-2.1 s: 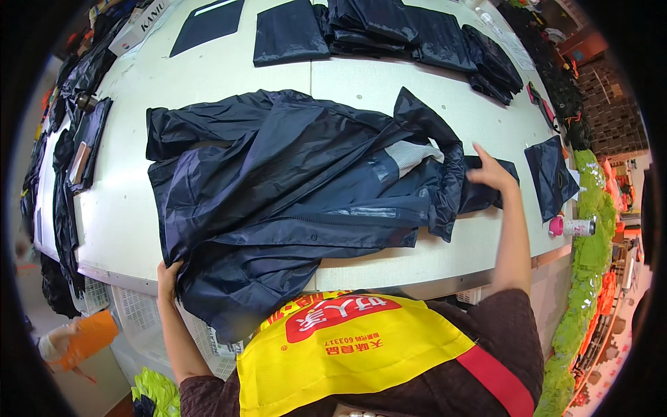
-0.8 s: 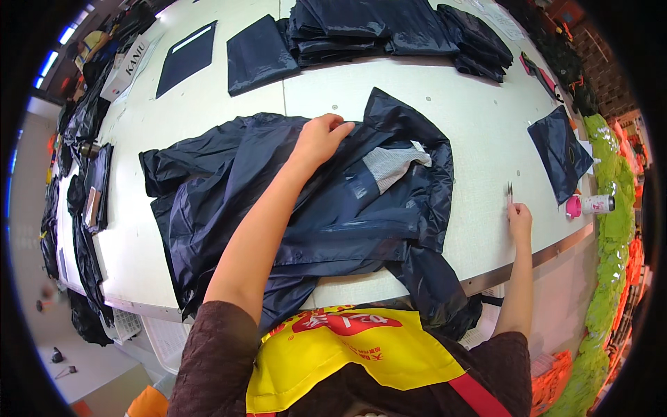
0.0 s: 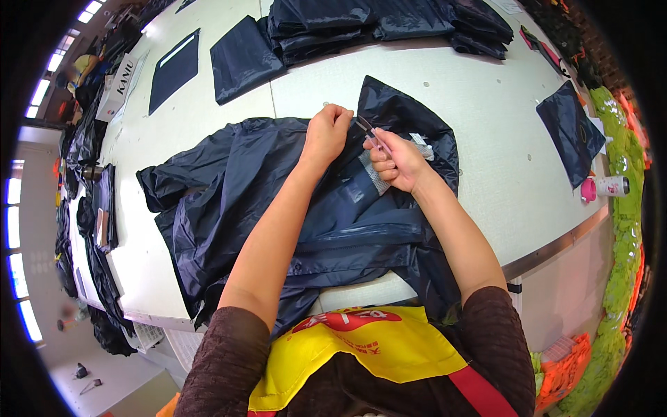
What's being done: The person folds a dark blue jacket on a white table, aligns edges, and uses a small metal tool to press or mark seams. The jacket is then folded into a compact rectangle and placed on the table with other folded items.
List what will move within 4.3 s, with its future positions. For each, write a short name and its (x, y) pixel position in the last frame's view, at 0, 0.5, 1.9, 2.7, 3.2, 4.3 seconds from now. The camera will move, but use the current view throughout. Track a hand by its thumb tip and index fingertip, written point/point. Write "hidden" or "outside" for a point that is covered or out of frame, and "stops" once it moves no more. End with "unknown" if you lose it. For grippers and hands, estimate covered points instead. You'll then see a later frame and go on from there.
dark blue jacket: (313, 208) (299, 205) (275, 260) (276, 254) (281, 246) (286, 252)
small pink-handled thread snips: (373, 137) (480, 126) (519, 178) stops
left hand: (349, 113)/(345, 119) (262, 173)/(266, 182) (226, 289)/(196, 280) (212, 288)/(214, 287) (206, 286)/(214, 284) (184, 286)/(185, 286)
right hand: (377, 129)/(368, 146) (477, 130)/(473, 135) (408, 200)/(411, 176) (280, 272)/(284, 266) (270, 268)/(271, 266) (433, 169)/(429, 164)

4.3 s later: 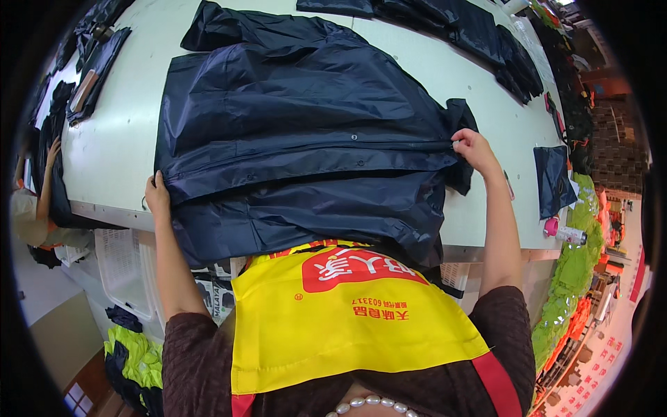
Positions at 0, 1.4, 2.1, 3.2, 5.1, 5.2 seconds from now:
dark blue jacket: (313, 156) (326, 150) (336, 152) (272, 141) (344, 150) (345, 149)
left hand: (156, 170)/(154, 173) (359, 139)/(353, 138) (356, 148)/(347, 143) (176, 164)/(176, 163) (389, 249)/(367, 198) (393, 242)/(371, 193)
right hand: (460, 146)/(457, 141) (434, 139)/(434, 136) (435, 146)/(439, 146) (268, 150)/(267, 146) (465, 159)/(457, 155) (464, 161)/(459, 156)

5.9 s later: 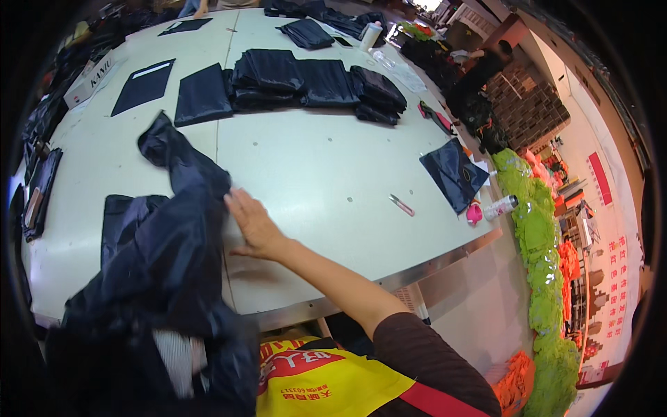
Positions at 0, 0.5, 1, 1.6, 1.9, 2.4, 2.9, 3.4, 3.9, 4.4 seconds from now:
dark blue jacket: (167, 281) (132, 320) (67, 260) (204, 220) (200, 219) (207, 216) (204, 223) (204, 224) (226, 198) (223, 162)
left hand: (151, 318)/(141, 307) (128, 306)/(112, 289) unknown
right hand: (235, 247)/(231, 194) (179, 308)/(151, 283) (120, 281)/(114, 252) (274, 261)/(303, 255) (259, 271)/(261, 262) (381, 276)/(393, 264) (378, 310)/(380, 292) (309, 170)/(311, 168) (326, 138)/(338, 125) (336, 95)/(336, 103)

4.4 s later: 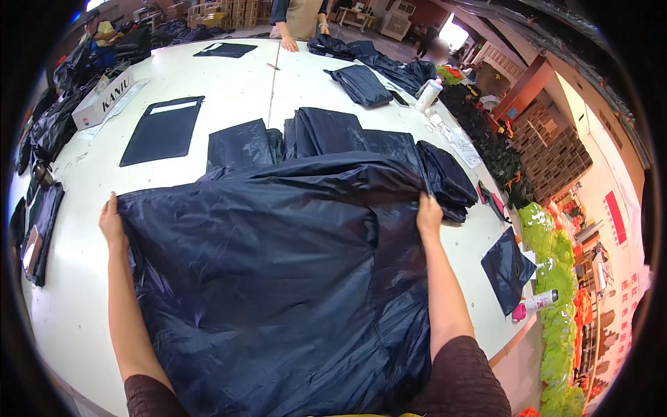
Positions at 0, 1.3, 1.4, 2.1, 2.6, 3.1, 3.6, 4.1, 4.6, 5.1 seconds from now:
dark blue jacket: (281, 281) (294, 308) (290, 316) (287, 352) (302, 364) (310, 369) (309, 323) (316, 330) (317, 344) (326, 362)
left hand: (114, 194)/(120, 197) (203, 345)/(175, 319) (211, 368)/(182, 342) outside/(178, 416) (253, 398)/(234, 379) (330, 410)/(332, 394) outside/(392, 397) outside/(395, 394) (344, 412)/(340, 389) (289, 411)/(275, 387)
right hand: (419, 194)/(416, 201) (387, 309)/(406, 285) (392, 326)/(410, 302) (386, 387)/(401, 363) (425, 365)/(434, 356) (436, 363)/(450, 352) (433, 303)/(425, 309) (443, 297)/(453, 281) (424, 335)/(439, 313) (446, 400)/(455, 394)

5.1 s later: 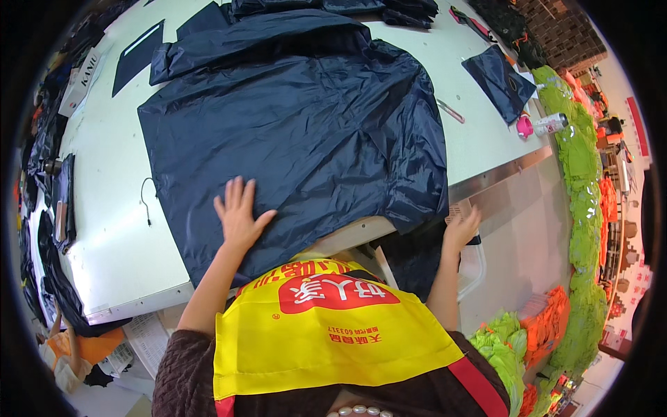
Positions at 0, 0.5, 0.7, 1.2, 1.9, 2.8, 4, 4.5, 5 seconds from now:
dark blue jacket: (297, 146) (291, 149) (277, 152) (261, 160) (271, 172) (265, 181) (262, 176) (264, 178) (253, 162)
left hand: (273, 212)/(254, 183) (376, 238)/(391, 210) (373, 241)/(381, 215) (191, 230)/(175, 221) (174, 291)/(181, 282) (188, 282)/(171, 273) (165, 236)/(154, 227) (243, 253)/(225, 231) (182, 171)/(177, 168)
right hand: (456, 213)/(465, 205) (445, 212)/(444, 201) (372, 199)/(385, 184) (378, 219)/(371, 197) (383, 188)/(382, 168) (370, 205)/(357, 176) (373, 166)/(385, 152) (353, 206)/(358, 169) (292, 121)/(296, 110)

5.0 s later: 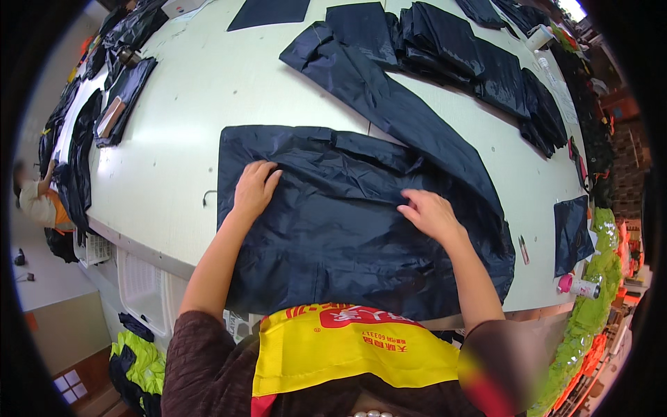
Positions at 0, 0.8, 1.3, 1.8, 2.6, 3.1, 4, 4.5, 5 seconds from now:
dark blue jacket: (354, 214) (364, 195) (364, 223) (346, 215) (328, 247) (330, 268) (358, 247) (378, 249) (365, 239)
left hand: (277, 173)/(271, 165) (299, 10)/(297, 11) (210, 170)/(214, 171) (235, 152)/(230, 153) (206, 185)/(206, 173) (214, 255)/(215, 249) (245, 235)/(250, 225) (331, 240)/(318, 235) (336, 249)/(318, 248)
right hand: (410, 199)/(417, 187) (488, 187)/(489, 163) (444, 229)/(447, 206) (422, 191)/(441, 161) (473, 219)/(478, 216) (365, 307)/(361, 281) (285, 277)/(273, 251) (350, 185)/(346, 175) (369, 68)/(369, 69)

